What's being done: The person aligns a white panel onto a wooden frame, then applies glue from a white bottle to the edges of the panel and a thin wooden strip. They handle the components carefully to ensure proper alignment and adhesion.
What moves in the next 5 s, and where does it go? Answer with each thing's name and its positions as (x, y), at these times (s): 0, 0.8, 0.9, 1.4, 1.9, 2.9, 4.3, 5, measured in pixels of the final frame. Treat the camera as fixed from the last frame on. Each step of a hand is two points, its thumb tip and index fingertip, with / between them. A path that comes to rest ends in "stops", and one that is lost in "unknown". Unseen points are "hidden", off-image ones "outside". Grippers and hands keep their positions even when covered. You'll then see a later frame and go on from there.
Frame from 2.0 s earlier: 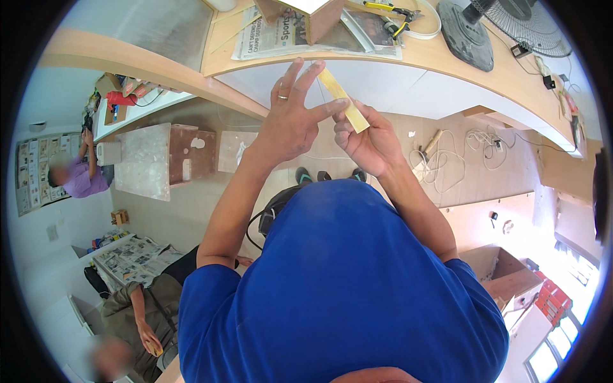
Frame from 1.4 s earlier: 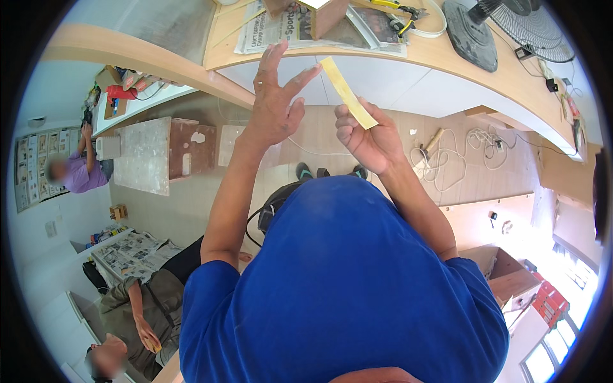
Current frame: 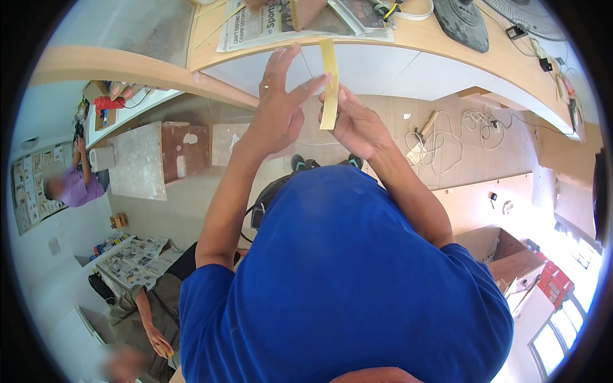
short yellow edge-banding strip: (331, 84) (343, 68) (343, 71) (350, 75) (354, 72) (362, 67) (367, 69) (334, 72)
left hand: (290, 104)/(333, 86) (289, 121)/(333, 110) (289, 118)/(334, 108) (288, 114)/(333, 100) (290, 123)/(330, 107) (307, 127)/(343, 110) (342, 102)/(370, 77) (305, 119)/(328, 91)
right hand: (343, 91)/(326, 81) (351, 81)/(330, 75) (351, 81)/(331, 76) (357, 82)/(338, 75) (360, 79)/(340, 73) (367, 74)/(350, 66) (371, 81)/(355, 74) (343, 79)/(329, 76)

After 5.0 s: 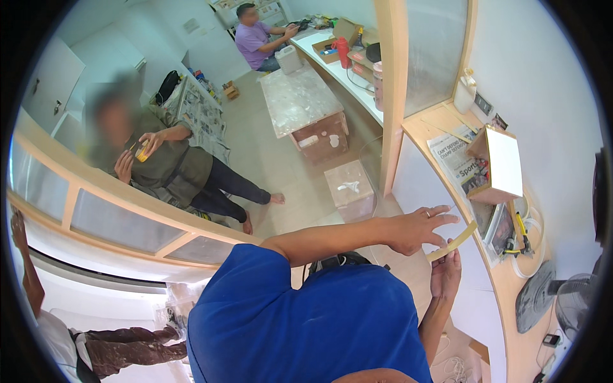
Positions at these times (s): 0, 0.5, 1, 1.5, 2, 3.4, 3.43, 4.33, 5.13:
short yellow edge-banding strip: (454, 243) (443, 222) (420, 190) (388, 166) (372, 155) (402, 153) (402, 153) (412, 177) (456, 244)
left hand: (417, 243)/(443, 248) (404, 218)/(429, 225) (383, 191)/(409, 196) (360, 176)/(382, 178) (344, 165)/(367, 161) (337, 165)/(357, 162) (338, 163)/(357, 159) (348, 157)/(362, 145) (361, 173)/(377, 166)
right hand: (453, 252)/(449, 242) (442, 232)/(441, 222) (422, 199)/(418, 193) (395, 177)/(391, 173) (379, 164)/(376, 160) (406, 164)/(402, 159) (407, 164)/(403, 159) (415, 191)/(415, 183) (451, 255)/(451, 249)

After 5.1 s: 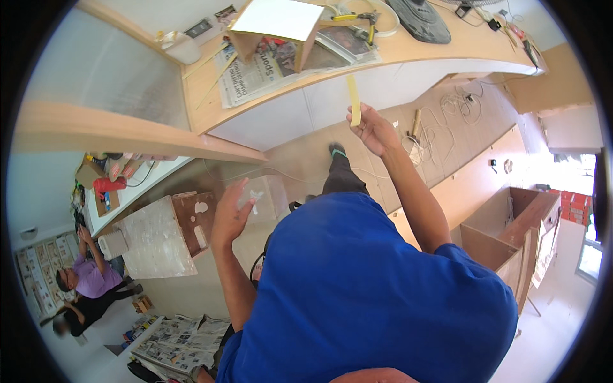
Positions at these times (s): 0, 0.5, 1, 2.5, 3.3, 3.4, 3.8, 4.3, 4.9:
short yellow edge-banding strip: (354, 101) (343, 85) (240, 93) (245, 76) (245, 76) (245, 76) hidden hidden hidden
left hand: (251, 202)/(245, 181) (253, 164)/(244, 150) (252, 194)/(240, 186) (250, 185)/(251, 186) (325, 125)/(322, 126) (337, 123)/(333, 123) (380, 111)/(374, 111) (462, 98)/(459, 95) (481, 81)/(477, 80)
right hand: (363, 108)/(356, 105) (350, 87)/(345, 89) (248, 92)/(247, 95) (395, 193)/(395, 202) (425, 207)/(422, 207) (423, 218)/(420, 219) (398, 238)/(394, 238) (458, 197)/(455, 198) (468, 177)/(465, 179)

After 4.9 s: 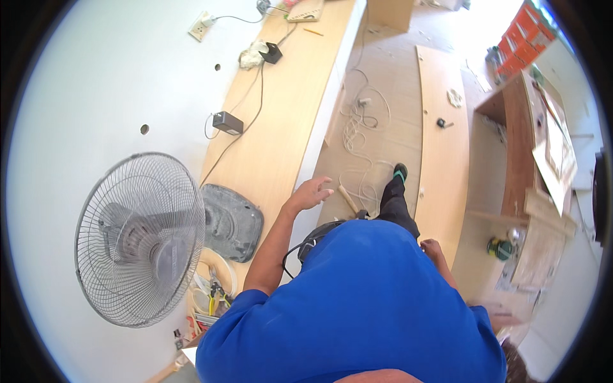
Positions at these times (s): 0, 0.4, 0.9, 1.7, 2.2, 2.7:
left hand: (331, 192)/(329, 183) (336, 98)/(333, 94) (356, 44)/(352, 45) outside outside outside
right hand: (421, 241)/(420, 243) (453, 172)/(451, 174) (459, 185)/(458, 188) (468, 95)/(468, 100) (468, 62)/(468, 66) (462, 40)/(461, 43)

